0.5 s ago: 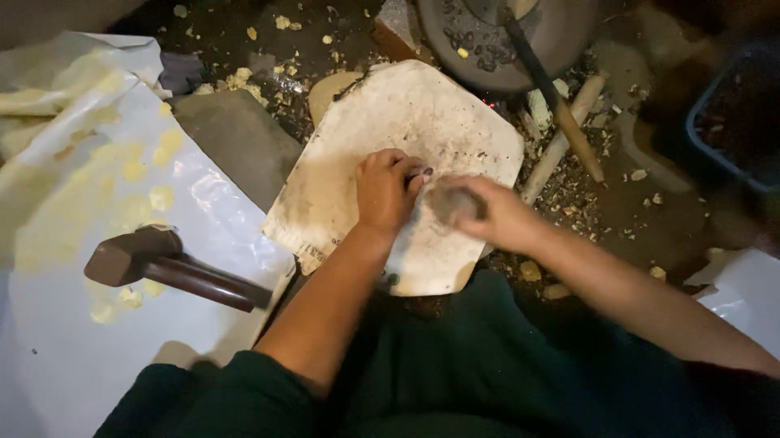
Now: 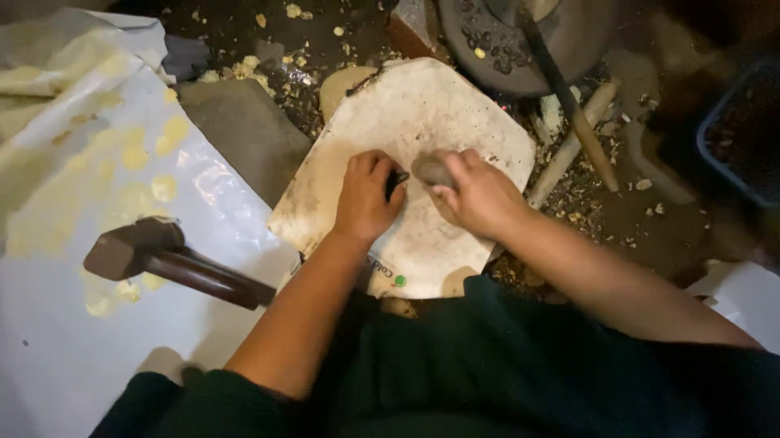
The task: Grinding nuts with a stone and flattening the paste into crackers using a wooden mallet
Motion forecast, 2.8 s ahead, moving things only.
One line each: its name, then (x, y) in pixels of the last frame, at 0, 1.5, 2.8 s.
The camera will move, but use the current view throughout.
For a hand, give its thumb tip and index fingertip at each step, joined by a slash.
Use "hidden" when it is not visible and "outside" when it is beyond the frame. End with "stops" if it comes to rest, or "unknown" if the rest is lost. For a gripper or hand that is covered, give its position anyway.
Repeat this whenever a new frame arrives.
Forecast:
grey rounded pounding stone: (433, 170) (407, 148) (420, 146)
small handful of dark nuts: (396, 179) (385, 168) (381, 173)
left hand: (404, 187)/(399, 173) (394, 178)/(387, 156) (382, 178)/(384, 162)
right hand: (439, 189)/(439, 155) (411, 172)/(415, 140) (424, 161)/(428, 130)

